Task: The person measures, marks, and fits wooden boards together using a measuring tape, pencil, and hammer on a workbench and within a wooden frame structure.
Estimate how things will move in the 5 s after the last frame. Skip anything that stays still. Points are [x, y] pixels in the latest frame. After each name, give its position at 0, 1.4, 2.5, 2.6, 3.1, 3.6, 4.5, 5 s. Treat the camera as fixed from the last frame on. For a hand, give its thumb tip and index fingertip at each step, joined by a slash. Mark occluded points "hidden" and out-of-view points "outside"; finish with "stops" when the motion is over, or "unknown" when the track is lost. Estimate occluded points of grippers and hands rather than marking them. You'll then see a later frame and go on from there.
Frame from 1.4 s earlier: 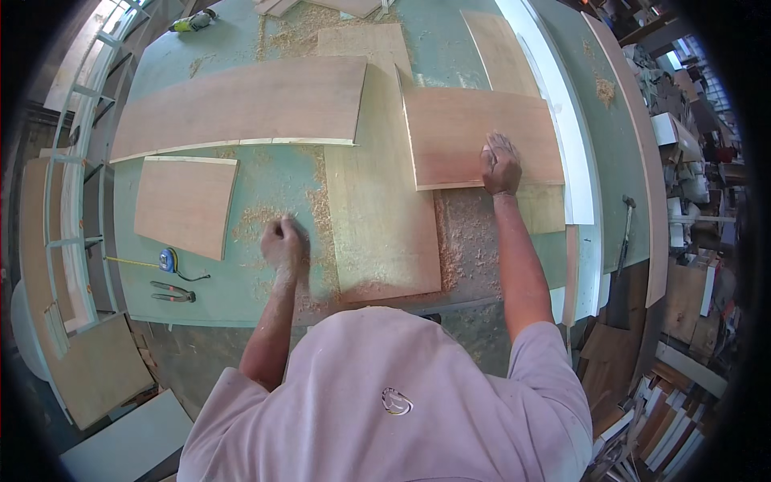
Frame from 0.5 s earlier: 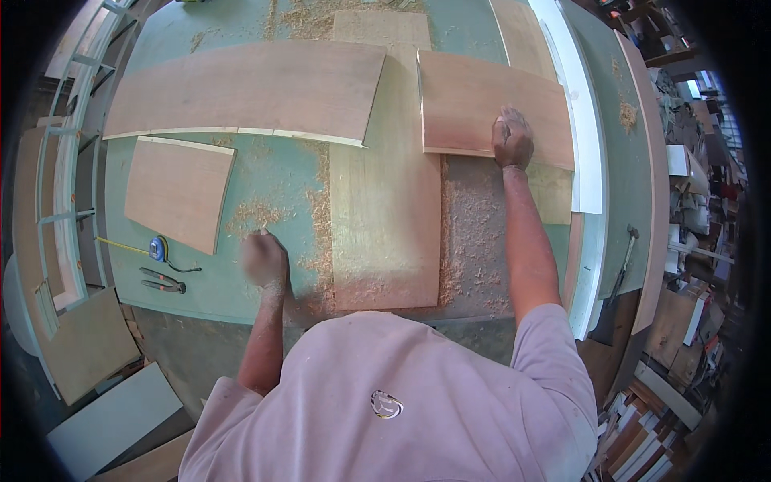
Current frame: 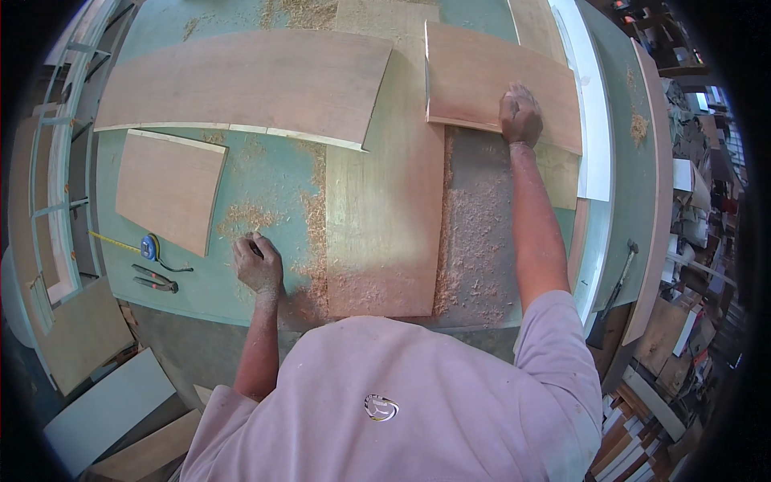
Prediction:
small rectangular plywood panel: [502, 84] [498, 26] [339, 1] [245, 79] [167, 177] [143, 193] [147, 195] [142, 203]
left hand: [257, 236]/[255, 243] [328, 377]/[331, 385] [182, 346]/[194, 346] [154, 317]/[164, 317] [115, 262]/[121, 262] [124, 212]/[120, 208] [134, 219]/[131, 211] [130, 228]/[123, 204]
right hand: [510, 95]/[512, 84] [487, 59]/[489, 26] unknown

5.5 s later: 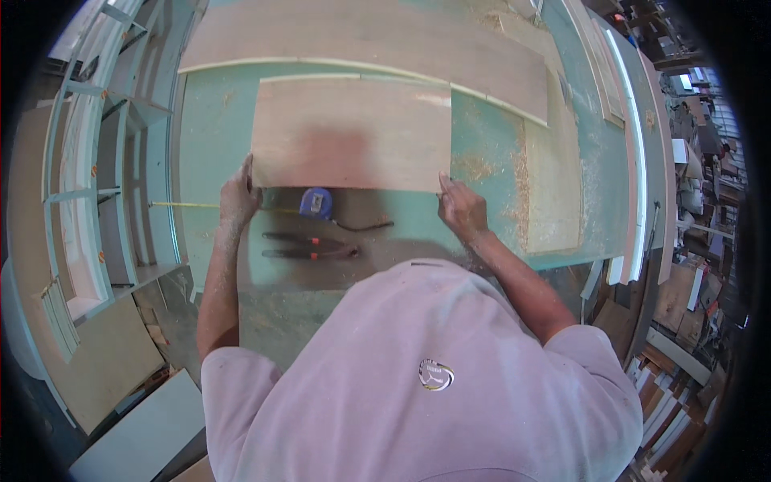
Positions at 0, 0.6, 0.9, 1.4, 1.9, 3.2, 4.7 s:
left hand: [258, 185]/[250, 154] [268, 129]/[260, 137] [268, 130]/[258, 136] [265, 127]/[257, 136] [265, 127]/[259, 136] [333, 237]/[341, 251] outside
right hand: [449, 196]/[443, 175] [439, 140]/[449, 146] [440, 145]/[447, 149] [441, 142]/[448, 148] [440, 143]/[448, 148] [491, 257]/[491, 263] [526, 293]/[526, 291]

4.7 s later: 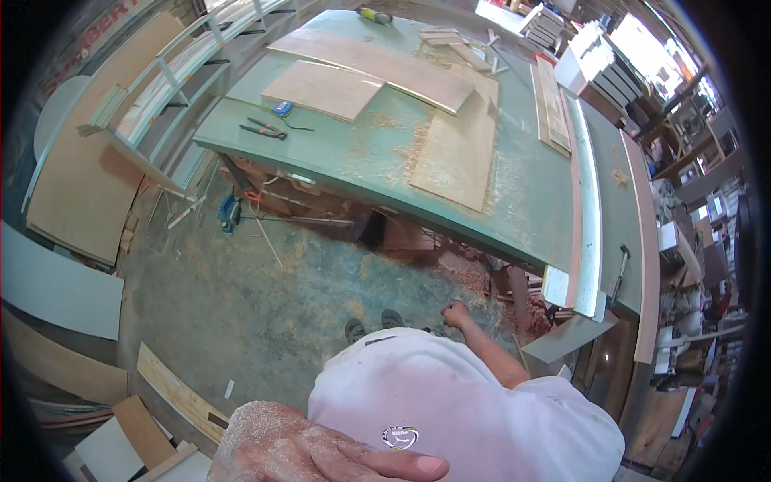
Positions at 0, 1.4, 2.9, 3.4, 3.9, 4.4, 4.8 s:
blue tape measure with yellow blade: [283, 108] [283, 108] [209, 137] [177, 200] [170, 244] [168, 281] [153, 253]
left hand: outside [176, 286]/[175, 281] [197, 139]/[208, 148] [180, 178]/[183, 190] [173, 258]/[174, 274] [163, 260]/[167, 277] [146, 258]/[150, 270]
right hand: [441, 313]/[443, 314] [296, 133]/[302, 129] [205, 143]/[221, 131] [305, 196]/[306, 199] [335, 198]/[332, 197] [278, 250]/[280, 246] [221, 195]/[223, 199]

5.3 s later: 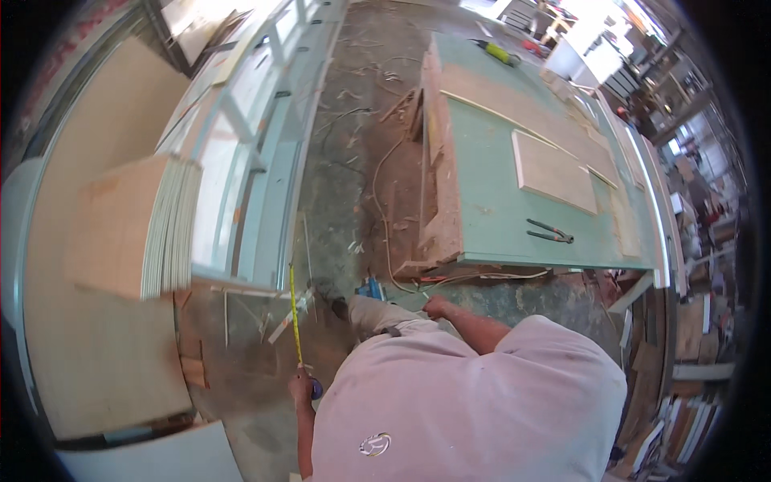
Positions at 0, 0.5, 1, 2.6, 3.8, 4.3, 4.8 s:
blue tape measure with yellow blade: [313, 388] [294, 236] [305, 100] [328, 34] [358, 4] outside outside
left hand: [303, 365]/[306, 375] [292, 214]/[296, 233] [305, 90]/[309, 104] [329, 35]/[323, 42] [359, 4]/[356, 10] outside outside
right hand: [424, 314]/[425, 310] [362, 200]/[368, 203] [371, 129]/[369, 135] [395, 48]/[396, 51] [411, 5]/[411, 6] [412, 21]/[414, 23] outside

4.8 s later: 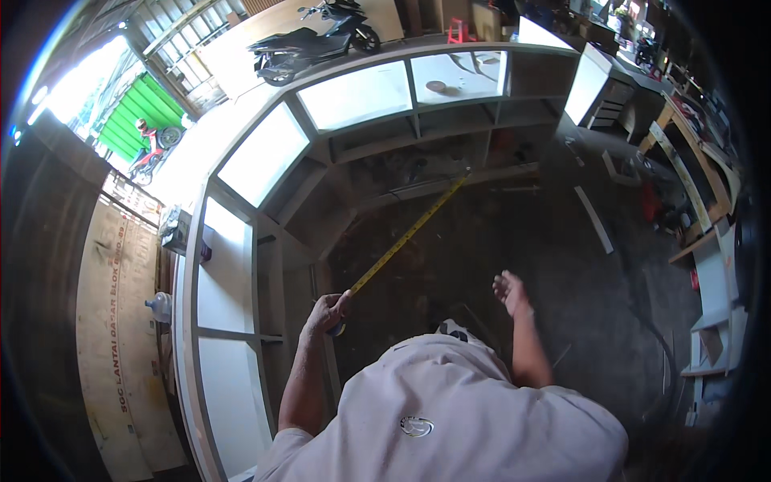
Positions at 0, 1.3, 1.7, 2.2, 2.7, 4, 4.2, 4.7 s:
blue tape measure with yellow blade: [334, 323] [280, 127] [287, 115] [287, 111] stops
left hand: [349, 289]/[347, 308] [288, 116]/[282, 132] [292, 106]/[287, 119] [294, 106]/[291, 112] [293, 106]/[293, 110] stops
right hand: [509, 265]/[503, 266] [406, 68]/[407, 68] [410, 67]/[415, 66] [415, 67]/[416, 66] [418, 68]/[416, 66] [414, 67]/[414, 63] [419, 68]/[418, 65] [421, 67]/[417, 66]

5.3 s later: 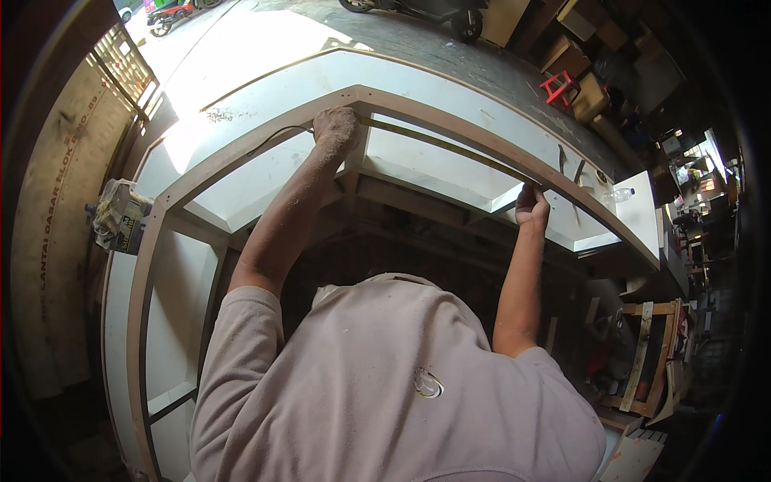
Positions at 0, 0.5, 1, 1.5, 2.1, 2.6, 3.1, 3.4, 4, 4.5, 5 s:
blue tape measure with yellow blade: [342, 120] [305, 232] [367, 447] [407, 469] [396, 480] outside outside outside outside hidden hidden
left hand: [350, 124]/[348, 125] [330, 229]/[311, 240] [356, 433]/[356, 442] [392, 468]/[401, 464] [387, 481]/[391, 479] outside outside outside outside unknown
right hand: [536, 185]/[533, 180] [496, 212]/[492, 213] [423, 319]/[425, 315] [349, 336]/[351, 333] [285, 415]/[284, 412] [249, 481]/[248, 481] outside outside outside unknown

